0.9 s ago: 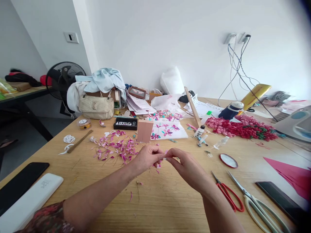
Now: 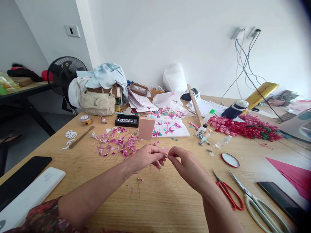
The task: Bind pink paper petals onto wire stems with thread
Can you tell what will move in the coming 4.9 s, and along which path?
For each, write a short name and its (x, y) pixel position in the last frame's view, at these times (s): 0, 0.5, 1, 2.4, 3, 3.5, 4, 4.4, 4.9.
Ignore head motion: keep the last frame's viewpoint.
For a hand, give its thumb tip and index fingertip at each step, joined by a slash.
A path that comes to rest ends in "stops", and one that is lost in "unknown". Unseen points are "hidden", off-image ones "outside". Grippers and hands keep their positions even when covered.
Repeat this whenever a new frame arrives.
thin wire stem with pink petal: (165, 154) (164, 154) (164, 155) (165, 158) (166, 155) (167, 153) (170, 150) stops
small white paper petal: (166, 157) (165, 157) hidden (166, 160) (167, 158) (169, 155) (172, 149) stops
left hand: (169, 155)/(171, 160) (167, 156)/(171, 159) (168, 157)/(166, 163) (167, 159)/(166, 165) (166, 158)/(169, 161) (168, 153)/(165, 158) (172, 149)/(169, 154) (173, 150)/(170, 156) (173, 149)/(171, 157)
right hand: (171, 156)/(169, 160) (168, 155)/(169, 162) (168, 156)/(167, 161) (170, 156)/(169, 163) (169, 155)/(169, 162) (175, 154)/(173, 153) (176, 153)/(176, 152) (173, 151)/(174, 156) (175, 153)/(174, 159)

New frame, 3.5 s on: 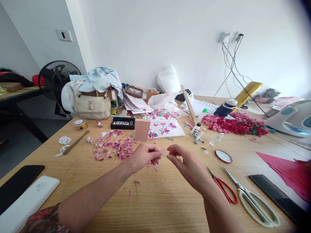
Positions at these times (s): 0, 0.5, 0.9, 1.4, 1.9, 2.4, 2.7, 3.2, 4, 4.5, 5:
thin wire stem with pink petal: (163, 153) (165, 150) (166, 151) (166, 151) (168, 155) stops
small white paper petal: (164, 155) (167, 150) (168, 151) (168, 151) (169, 156) (168, 156) (168, 156) (167, 157) (169, 158) hidden hidden
left hand: (164, 154)/(161, 158) (166, 149)/(164, 154) (168, 149)/(166, 156) (168, 149)/(166, 157) (167, 154)/(165, 160) (169, 154)/(164, 160) (169, 154)/(165, 161) (170, 154)/(166, 161) (172, 155)/(169, 159) stops
right hand: (170, 153)/(169, 153) (171, 153)/(171, 152) (168, 150)/(169, 156) (170, 153)/(170, 158) (177, 155)/(172, 155) (172, 155)/(169, 159) (170, 155)/(168, 160) (171, 155)/(171, 161) stops

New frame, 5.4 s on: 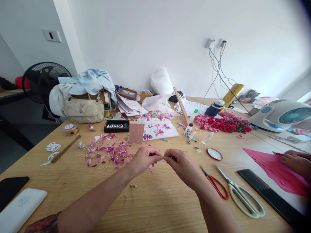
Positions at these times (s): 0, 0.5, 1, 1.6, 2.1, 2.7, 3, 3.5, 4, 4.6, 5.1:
thin wire stem with pink petal: (162, 157) (163, 157) (159, 150) (159, 151) (161, 152) (158, 152) (154, 145) (158, 150) (157, 146) (154, 144) (153, 145)
fine pale thread from teal spool: hidden hidden (182, 157) (161, 154) (163, 157) (156, 172) (179, 185) (199, 187) (185, 175) (155, 156) (155, 157)
left hand: (165, 158)/(163, 162) (164, 157)/(163, 160) (159, 149)/(159, 152) (160, 150)/(161, 154) (160, 151)/(161, 155) (159, 150)/(159, 153) (156, 147)/(155, 148) (161, 150)/(159, 152) (160, 147)/(158, 148) (156, 142)/(156, 145) (154, 143)/(154, 146)
right hand: (165, 157)/(166, 163) (167, 156)/(166, 162) (180, 153)/(181, 157) (162, 152)/(162, 157) (166, 154)/(166, 158) (156, 172)/(157, 177) (178, 186)/(178, 190) (203, 196)/(204, 206) (188, 175)/(186, 179) (156, 156)/(155, 160) (154, 158)/(153, 161)

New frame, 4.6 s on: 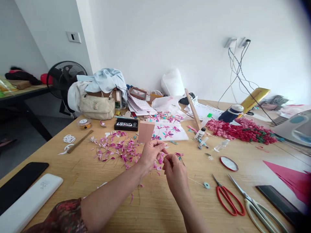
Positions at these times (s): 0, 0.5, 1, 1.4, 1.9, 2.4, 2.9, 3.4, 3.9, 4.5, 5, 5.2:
thin wire stem with pink petal: (165, 146) (163, 146) (166, 150) (170, 155) (171, 154) (168, 154) (168, 153) (168, 154) (167, 157) (167, 159) (159, 145) (159, 144)
small white paper petal: hidden hidden (167, 152) (171, 157) hidden hidden hidden hidden hidden (168, 160) hidden hidden
fine pale thread from teal spool: (165, 159) (164, 159) (182, 161) (179, 153) (173, 152) (171, 152) (169, 151) (169, 152) (168, 154) (169, 150) stops
left hand: (168, 144)/(166, 147) (165, 145)/(165, 148) (168, 149)/(166, 153) (172, 153)/(169, 158) (173, 151)/(171, 157) (171, 151)/(169, 155) (170, 152)/(169, 155) (171, 154)/(169, 158) (171, 157)/(169, 160) (168, 158)/(166, 160) (160, 143)/(159, 146) (161, 144)/(160, 147)
right hand: (166, 159)/(164, 163) (164, 160)/(162, 163) (182, 160)/(180, 165) (183, 151)/(184, 161) (176, 150)/(179, 160) (175, 150)/(175, 159) (172, 149)/(172, 157) (173, 152)/(174, 159) (173, 154)/(175, 162) (170, 151)/(172, 154) (170, 151)/(168, 156) (170, 151)/(169, 157)

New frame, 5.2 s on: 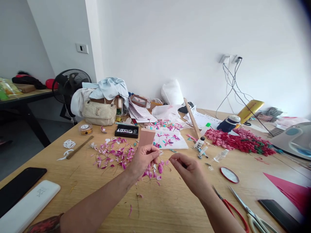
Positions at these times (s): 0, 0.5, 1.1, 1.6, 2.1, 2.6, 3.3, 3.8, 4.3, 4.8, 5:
thin wire stem with pink petal: (160, 152) (161, 154) (165, 161) (160, 153) (161, 154) (164, 156) (163, 157) (162, 158) (161, 156) stops
fine pale thread from teal spool: (170, 159) (167, 161) (169, 160) (164, 161) (171, 160) (165, 157) (165, 158) (163, 162) (164, 165) (169, 164) (170, 165)
left hand: (162, 152)/(161, 155) (162, 154)/(162, 158) (165, 160)/(164, 163) (160, 153)/(162, 155) (163, 154)/(163, 156) (164, 156)/(166, 158) (164, 156)/(165, 158) (163, 156)/(163, 159) (161, 156)/(164, 159) (161, 155)/(162, 158) (161, 154)/(162, 157)
right hand: (171, 159)/(169, 165) (171, 164)/(168, 169) (168, 159)/(170, 165) (168, 163)/(164, 169) (175, 162)/(169, 163) (165, 158)/(163, 160) (164, 157)/(164, 163) (163, 161)/(164, 167) (165, 166)/(163, 164) (170, 165)/(168, 170) (171, 166)/(169, 172)

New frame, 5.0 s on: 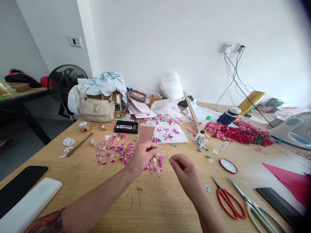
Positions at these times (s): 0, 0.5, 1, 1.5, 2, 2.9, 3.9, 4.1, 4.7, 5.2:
thin wire stem with pink petal: (160, 149) (169, 163) (160, 149) (165, 155) (168, 158) (169, 161) (165, 157) (160, 151) (166, 160) (162, 152)
fine pale thread from teal spool: (170, 159) (173, 152) (164, 160) (169, 154) (171, 156) (173, 153) (168, 156) (164, 160) (167, 155) (164, 159)
left hand: (160, 148)/(161, 151) (168, 163)/(171, 166) (160, 149)/(162, 152) (165, 154)/(165, 157) (166, 157)/(170, 160) (167, 160)/(171, 163) (165, 157)/(166, 160) (159, 151)/(161, 154) (167, 160)/(168, 162) (160, 151)/(163, 154)
right hand: (171, 159)/(169, 166) (173, 152)/(174, 160) (167, 162)/(165, 168) (171, 153)/(171, 160) (175, 156)/(174, 164) (175, 154)/(175, 161) (169, 155)/(170, 161) (165, 161)/(164, 167) (168, 154)/(170, 161) (171, 163)/(169, 168)

